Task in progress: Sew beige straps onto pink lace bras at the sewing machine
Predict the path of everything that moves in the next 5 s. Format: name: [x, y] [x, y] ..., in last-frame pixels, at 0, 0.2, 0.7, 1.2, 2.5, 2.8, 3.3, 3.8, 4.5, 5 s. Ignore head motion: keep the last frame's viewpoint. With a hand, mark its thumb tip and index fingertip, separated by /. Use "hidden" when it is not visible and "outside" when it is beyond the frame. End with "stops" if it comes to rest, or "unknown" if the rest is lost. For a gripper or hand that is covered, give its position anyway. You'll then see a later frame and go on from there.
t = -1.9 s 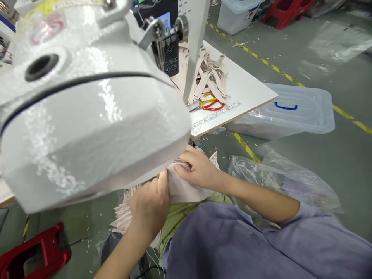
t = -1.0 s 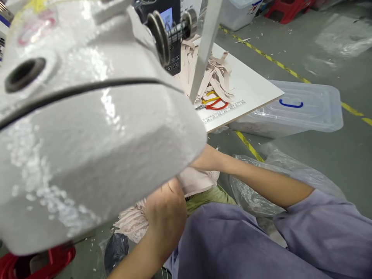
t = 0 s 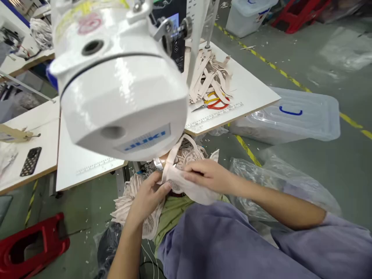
pink lace bra: [189, 177] [185, 202] [158, 206] [171, 194] [190, 182] [186, 187] [182, 188] [178, 187] [179, 186] [186, 184]
red and yellow scissors: [212, 104] [212, 104] [212, 104] [212, 104] [211, 112] [217, 128] [194, 198] [184, 194] [180, 197] [206, 145]
left hand: [171, 182]/[173, 179] [156, 193]/[163, 195] [132, 196]/[132, 195] [152, 187]/[155, 187] [164, 183]/[165, 184] [159, 185]/[163, 186] [158, 185]/[164, 187] [157, 185]/[162, 193] [158, 185]/[161, 194] [153, 185]/[153, 180]
right hand: [182, 174]/[188, 180] [173, 206]/[180, 211] [140, 183]/[142, 182] [164, 193]/[162, 187] [215, 109]/[207, 107] [220, 128]/[218, 120] [204, 201]/[194, 187] [193, 193]/[185, 185] [186, 197]/[177, 186] [208, 147]/[206, 139]

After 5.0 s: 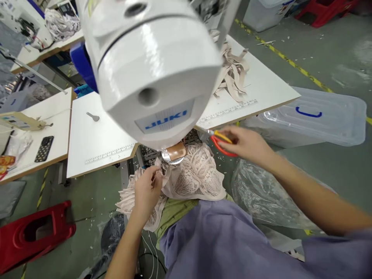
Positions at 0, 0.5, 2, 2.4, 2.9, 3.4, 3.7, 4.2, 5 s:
pink lace bra: [193, 177] [192, 175] [195, 157] [196, 158] [192, 160] [193, 160] [195, 159] [194, 162] [199, 171]
red and yellow scissors: [217, 138] [217, 102] stops
left hand: [160, 175]/[160, 171] [169, 174]/[170, 177] [173, 156]/[174, 153] [173, 156]/[174, 153] [165, 161]/[166, 155] [173, 160]/[174, 154] [174, 160]/[176, 153] [168, 162]/[171, 157] [188, 180]/[189, 180]
right hand: [217, 142]/[216, 134] [199, 180]/[192, 169] [175, 127]/[171, 126] [172, 127]/[172, 127] [170, 131]/[170, 131] [175, 129]/[174, 130] [177, 128]/[175, 130] [181, 132]/[180, 133] [204, 193]/[202, 194]

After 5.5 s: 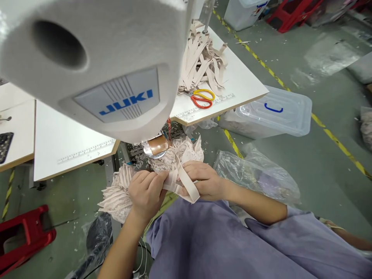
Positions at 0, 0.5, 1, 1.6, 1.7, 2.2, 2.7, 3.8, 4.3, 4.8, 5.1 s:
pink lace bra: [179, 167] [161, 180] [195, 168] [183, 165] [183, 164] [178, 173] [188, 177] [176, 168] [177, 166] [175, 165] [176, 162]
beige strap: hidden hidden hidden [188, 71] [193, 68] [193, 130] [178, 160] [166, 144] hidden hidden hidden
right hand: [184, 193]/[185, 196] [211, 175]/[211, 172] [184, 153]/[182, 153] [188, 76]/[190, 75] [194, 75]/[194, 75] [197, 146]/[190, 147] [178, 168]/[176, 173] unknown

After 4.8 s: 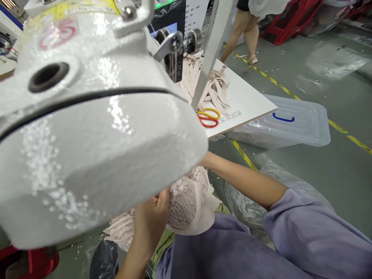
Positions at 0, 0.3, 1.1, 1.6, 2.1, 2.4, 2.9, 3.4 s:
pink lace bra: [189, 203] [189, 199] [189, 190] [190, 187] [194, 186] [194, 185] [189, 185] [186, 186]
beige strap: hidden hidden hidden hidden hidden hidden [212, 156] [220, 158]
left hand: [166, 182]/[169, 174] [164, 185]/[168, 178] [160, 189]/[164, 181] [171, 193]/[161, 178] [179, 189]/[171, 171] [179, 187]/[171, 169] [160, 185]/[144, 172] [167, 184]/[150, 175]
right hand: [160, 150]/[167, 152] [160, 153]/[164, 151] [162, 151]/[160, 150] [164, 152]/[164, 152] [166, 150]/[165, 149] [165, 149]/[164, 148] [168, 147]/[168, 144] [180, 168]/[184, 162]

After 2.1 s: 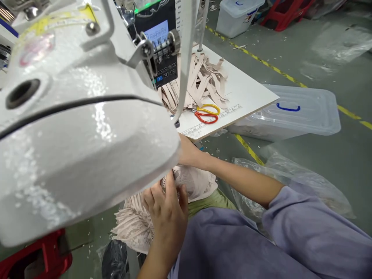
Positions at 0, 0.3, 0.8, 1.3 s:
beige strap: hidden hidden [210, 152] [218, 154]
left hand: [179, 187]/[169, 169] [179, 185]/[169, 168] [160, 184]/[144, 172] [168, 183]/[150, 175]
right hand: [164, 150]/[163, 149] [163, 149]/[162, 148] [165, 147]/[166, 143] [178, 166]/[182, 160]

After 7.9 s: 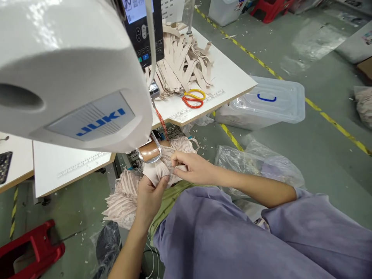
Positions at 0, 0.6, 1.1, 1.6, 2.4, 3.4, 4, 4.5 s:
pink lace bra: [169, 161] [174, 160] [167, 161] [161, 162] [162, 162] [164, 160] [169, 158] [170, 157]
left hand: [168, 176]/[167, 170] [171, 170]/[169, 172] [162, 171]/[161, 167] [156, 189]/[140, 160] [155, 170]/[152, 149] [155, 169]/[152, 149] [154, 161]/[149, 144] [157, 163]/[148, 142]
right hand: [176, 171]/[174, 167] [173, 170]/[172, 171] [173, 167]/[171, 169] [158, 151]/[162, 152] [155, 144]/[153, 148] [150, 132]/[145, 122] unknown

